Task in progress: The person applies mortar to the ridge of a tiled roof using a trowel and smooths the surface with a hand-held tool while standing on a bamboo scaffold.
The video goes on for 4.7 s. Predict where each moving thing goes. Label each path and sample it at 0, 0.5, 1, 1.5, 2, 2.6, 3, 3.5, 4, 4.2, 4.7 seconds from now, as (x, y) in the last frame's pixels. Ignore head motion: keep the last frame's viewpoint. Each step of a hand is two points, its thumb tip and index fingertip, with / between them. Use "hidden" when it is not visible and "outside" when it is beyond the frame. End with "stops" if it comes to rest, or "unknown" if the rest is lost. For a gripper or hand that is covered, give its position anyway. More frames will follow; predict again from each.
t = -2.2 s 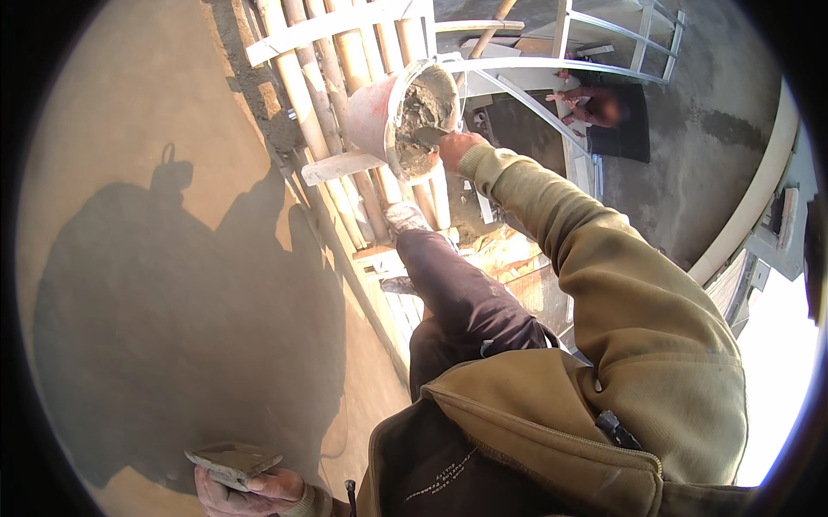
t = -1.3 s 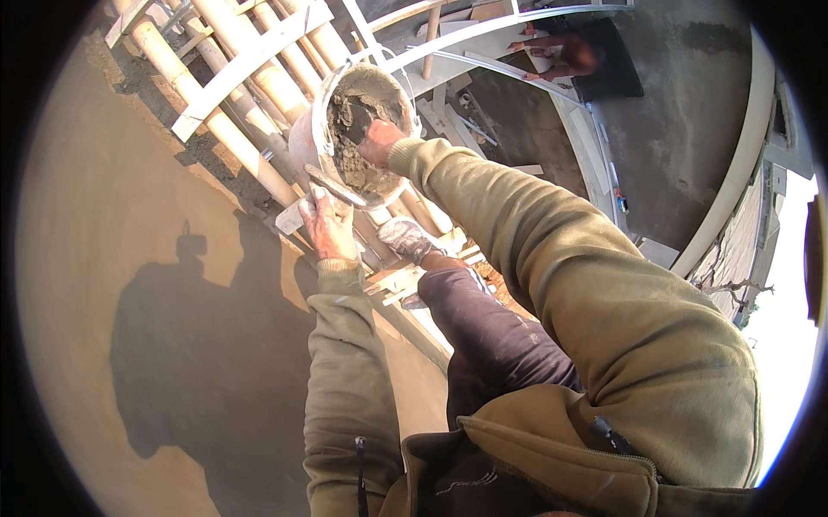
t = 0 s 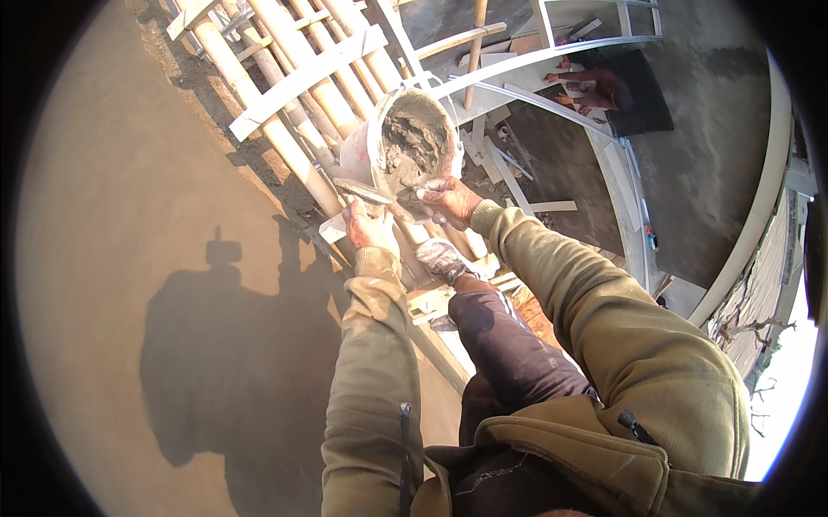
metal mortar trowel: (414, 191) (429, 199) hidden hidden hidden hidden hidden hidden hidden hidden hidden
wooden plastering float: (364, 193) (325, 374) outside outside outside outside outside outside outside outside outside
left hand: (379, 205)/(358, 197) (312, 379)/(315, 367) outside outside outside outside outside outside outside outside unknown
right hand: (418, 195)/(417, 201) (482, 245)/(469, 243) unknown

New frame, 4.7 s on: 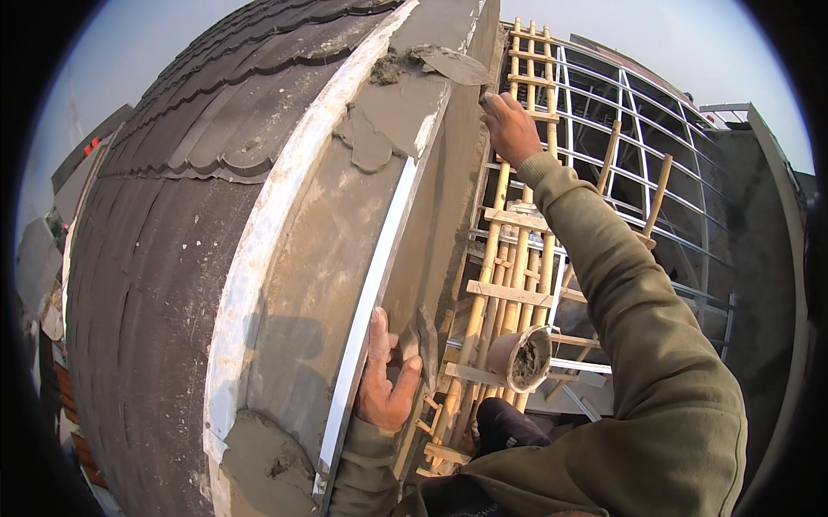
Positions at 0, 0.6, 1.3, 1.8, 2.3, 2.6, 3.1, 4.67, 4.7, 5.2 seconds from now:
metal mortar trowel: (462, 70) (466, 51) (546, 125) (478, 33) (434, 40) (444, 42) (422, 39) (440, 25) (438, 20) (416, 45)
wooden plastering float: (423, 346) (422, 345) (458, 298) (449, 264) (451, 265) (449, 261) (454, 258) stops
left hand: (407, 365)/(366, 312) (407, 359)/(369, 308) (450, 316)/(424, 271) (446, 282)/(425, 255) (444, 284)/(423, 258) (442, 285)/(422, 254) (445, 284)/(427, 255) (446, 284)/(430, 253) stops
right hand: (487, 119)/(488, 102) (510, 68)/(504, 86) (585, 152)/(583, 151) (525, 24)/(517, 17) (460, 18)/(466, 19) (470, 20)/(485, 31) (461, 25)/(462, 20) (471, 14)/(478, 11) (469, 13)/(477, 9) (438, 24)/(448, 29)

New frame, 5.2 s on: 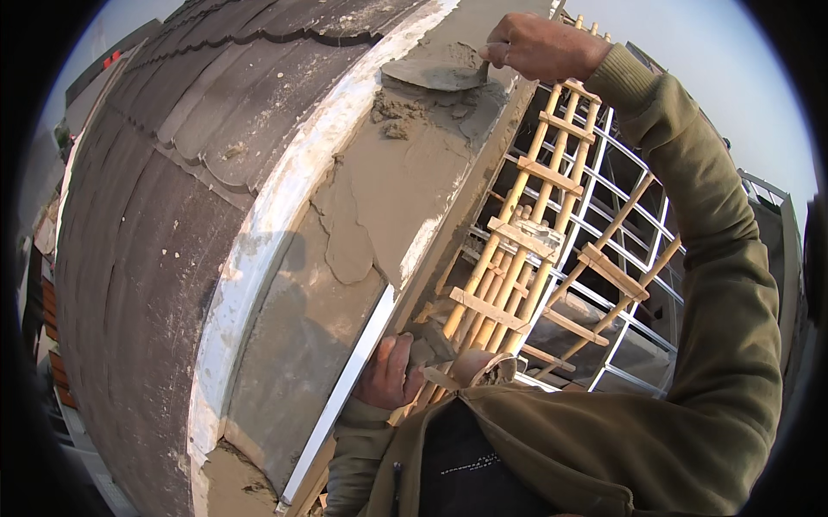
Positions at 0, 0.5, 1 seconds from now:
metal mortar trowel: (446, 69) (466, 64) (420, 139)
right hand: (484, 48)/(497, 53) (519, 55)/(530, 56) (474, 103)/(482, 98)

